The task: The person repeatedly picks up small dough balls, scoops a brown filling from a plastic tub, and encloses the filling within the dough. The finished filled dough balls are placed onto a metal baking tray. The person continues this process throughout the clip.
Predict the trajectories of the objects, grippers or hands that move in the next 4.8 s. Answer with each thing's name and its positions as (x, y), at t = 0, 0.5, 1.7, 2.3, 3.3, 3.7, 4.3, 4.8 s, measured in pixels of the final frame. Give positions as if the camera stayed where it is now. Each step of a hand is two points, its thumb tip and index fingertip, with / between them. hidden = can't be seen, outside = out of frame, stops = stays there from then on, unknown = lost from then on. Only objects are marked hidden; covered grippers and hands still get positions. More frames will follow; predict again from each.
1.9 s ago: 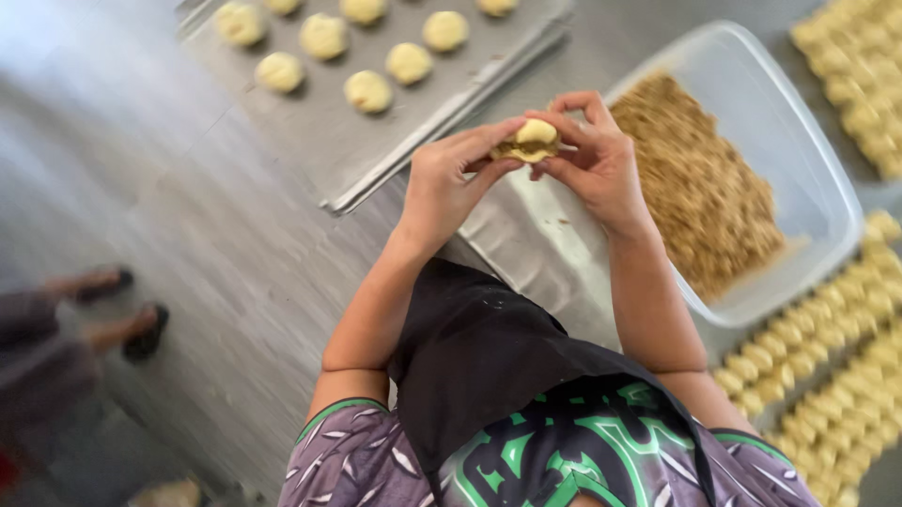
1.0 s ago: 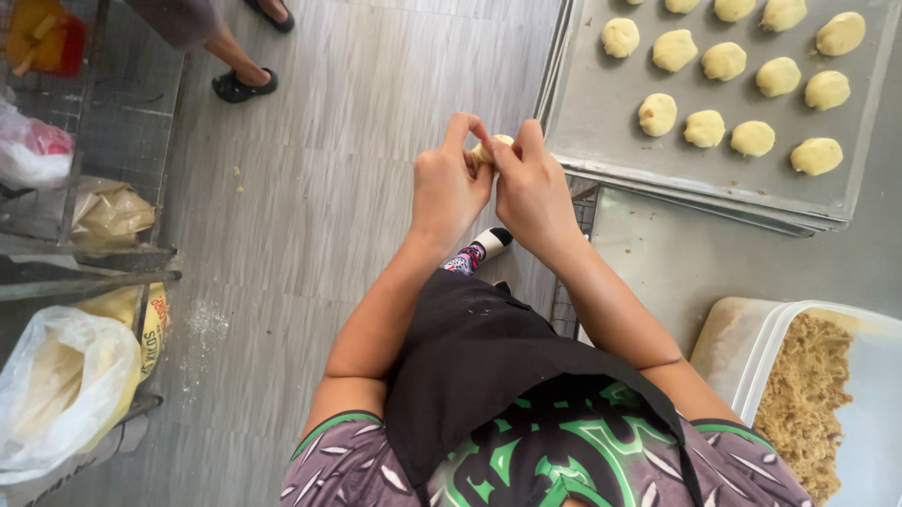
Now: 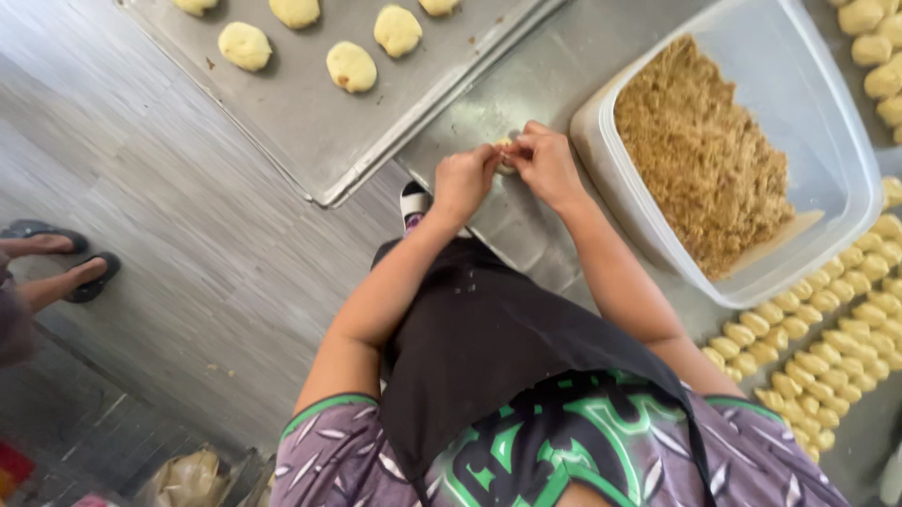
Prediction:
filled dough ball: (505, 155) (504, 159) (497, 150) (325, 131) (307, 118) stops
metal baking tray with buns: (338, 70) (338, 70) (338, 70) (338, 70) (294, 8) outside outside outside
left hand: (500, 156)/(498, 153) (495, 157)/(492, 153) (487, 176)/(497, 144) (295, 142)/(282, 134) (266, 138)/(235, 125) (263, 135)/(240, 129) (248, 135)/(264, 128) (257, 115)/(263, 109)
right hand: (506, 159)/(507, 153) (510, 160)/(510, 152) (506, 180)/(504, 151) (322, 113)/(325, 105) outside outside outside outside

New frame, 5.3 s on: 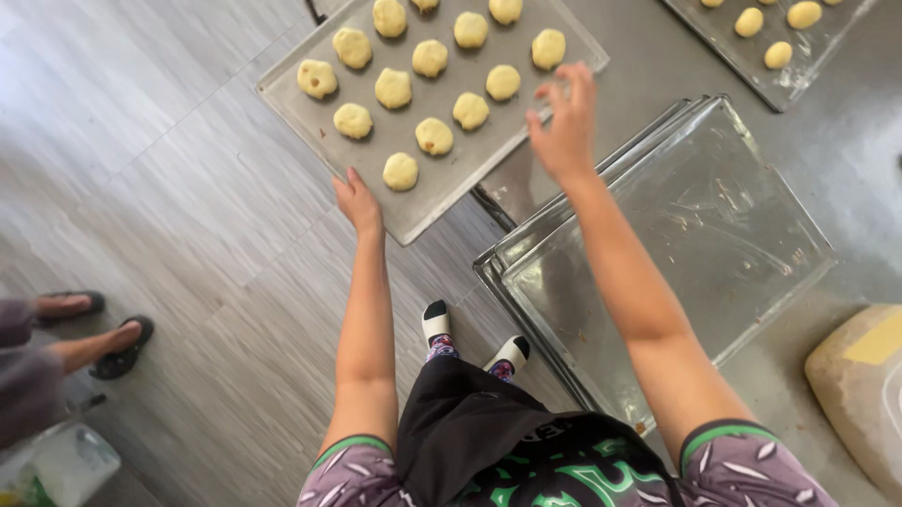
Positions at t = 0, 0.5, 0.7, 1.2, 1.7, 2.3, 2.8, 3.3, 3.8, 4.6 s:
metal baking tray with buns: (427, 82) (303, 76) (303, 76) hidden hidden hidden hidden hidden hidden hidden
left hand: (350, 165)/(346, 164) (374, 176)/(330, 162) (380, 196)/(350, 167) (670, 404)/(689, 416) outside outside (844, 455)/(834, 445) (807, 259)/(790, 251) (790, 205)/(778, 203) (799, 236)/(790, 227)
right hand: (531, 117)/(541, 102) (460, 253)/(461, 242) (459, 261)/(459, 250) (675, 400)/(676, 401) outside outside (835, 453)/(845, 451) (761, 266)/(773, 237) (698, 214)/(701, 224) (808, 287)/(783, 277)

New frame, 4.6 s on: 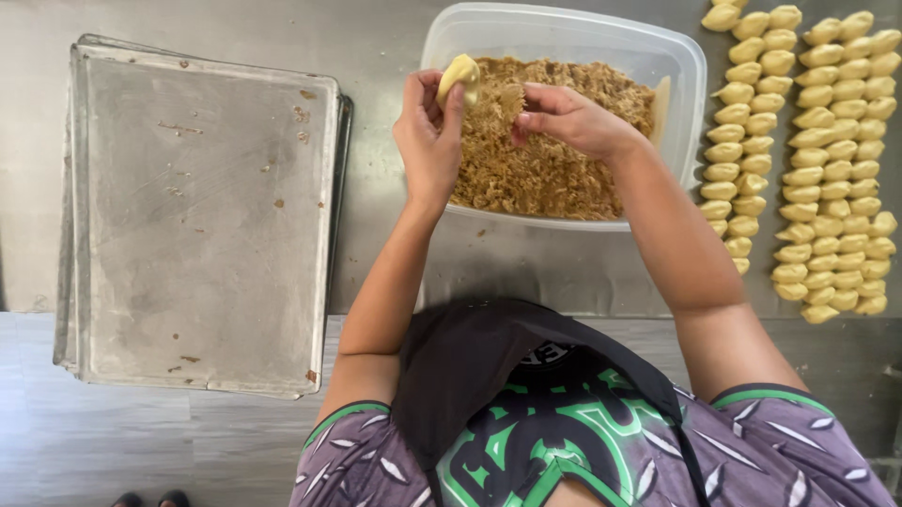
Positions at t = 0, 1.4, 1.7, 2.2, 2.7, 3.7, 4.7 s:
yellow dough ball: (458, 79) (530, 189) (520, 180) (470, 200) (422, 259) (399, 323) (388, 282)
left hand: (457, 86)/(448, 80) (507, 166)/(518, 133) (506, 173)/(515, 145) (459, 177)/(461, 148) (451, 234)/(423, 183) (422, 286)/(408, 251) (413, 263)/(382, 228)
right hand: (514, 120)/(501, 118) (526, 167)/(526, 145) (516, 162)/(529, 143) (507, 187)/(493, 145) (470, 209)/(473, 203) (435, 281)/(410, 250) (414, 263)/(390, 235)

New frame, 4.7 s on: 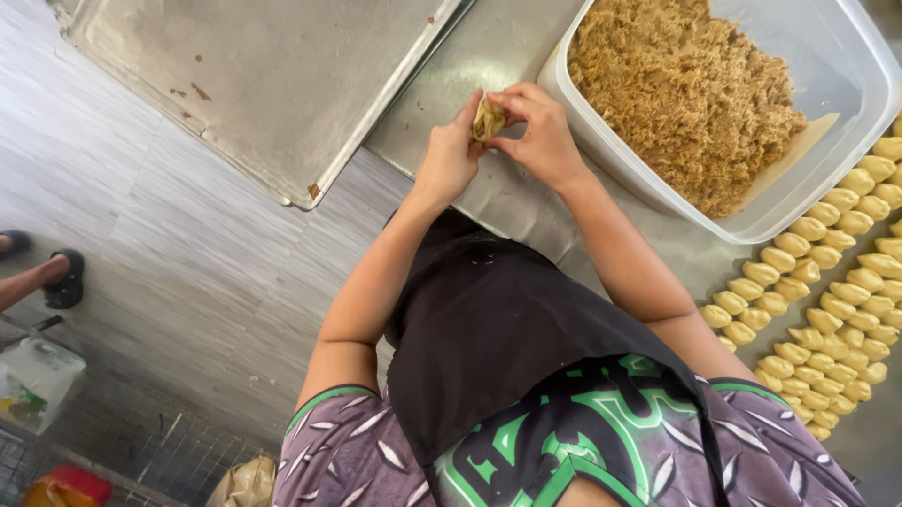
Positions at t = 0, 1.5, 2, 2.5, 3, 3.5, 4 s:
yellow dough ball: (488, 118) (485, 132) (487, 138) (485, 139) (480, 130) outside outside
left hand: (480, 146)/(477, 87) (479, 139)/(473, 113) (489, 140)/(483, 135) (488, 135)/(473, 136) (471, 169)/(474, 133) (394, 85)/(379, 47) outside
right hand: (487, 141)/(487, 95) (498, 144)/(491, 116) (497, 134)/(491, 131) (487, 144)/(482, 134) (488, 173)/(483, 133) outside outside

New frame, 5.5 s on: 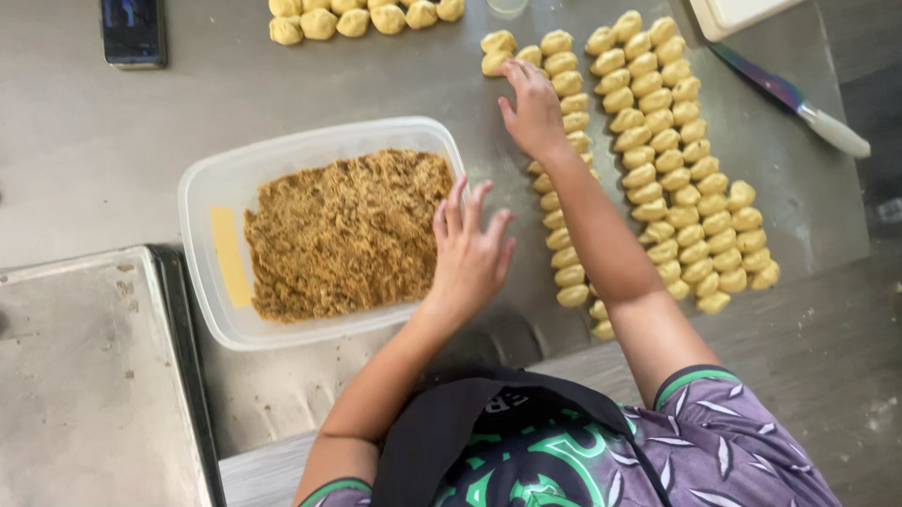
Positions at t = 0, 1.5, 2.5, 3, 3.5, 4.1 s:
yellow dough ball: (499, 44) (357, 258) (308, 240) (269, 278) (277, 282) (276, 262)
small dough piece: (496, 63) (463, 335) (416, 313) stops
left hand: (510, 242)/(506, 213) (332, 313)/(313, 287) (247, 276)/(246, 276) (192, 318)/(189, 304) (194, 313)/(185, 307) (192, 307)/(185, 297)
right hand: (501, 99)/(499, 70) (455, 365)/(440, 337) (321, 262)/(315, 222) (289, 263)/(270, 211) (286, 265)/(274, 211) (285, 254)/(284, 232)

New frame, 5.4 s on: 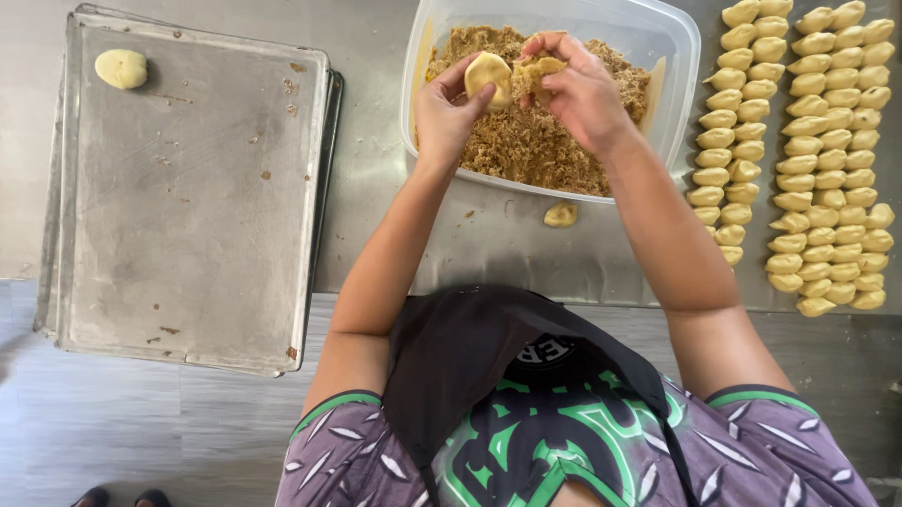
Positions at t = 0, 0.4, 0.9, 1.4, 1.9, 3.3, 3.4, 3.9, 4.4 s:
yellow dough ball: (488, 79) (484, 71) (501, 80) (514, 99) (514, 104) (493, 130) (493, 141) (411, 215) (377, 245)
left hand: (493, 86)/(481, 52) (481, 99)/(480, 54) (499, 85)/(492, 52) (510, 101)/(513, 71) (499, 106)/(510, 77) (492, 156)/(478, 102) (489, 165)/(475, 112) (420, 242)/(391, 200) (374, 255)/(360, 234)
right hand: (544, 73)/(528, 50) (493, 93)/(489, 28) (553, 37)/(525, 24) (522, 97)/(528, 78) (535, 96)/(534, 82) (521, 169)/(511, 97) (506, 171)/(491, 109) (417, 214)/(429, 191) (405, 251)/(373, 228)

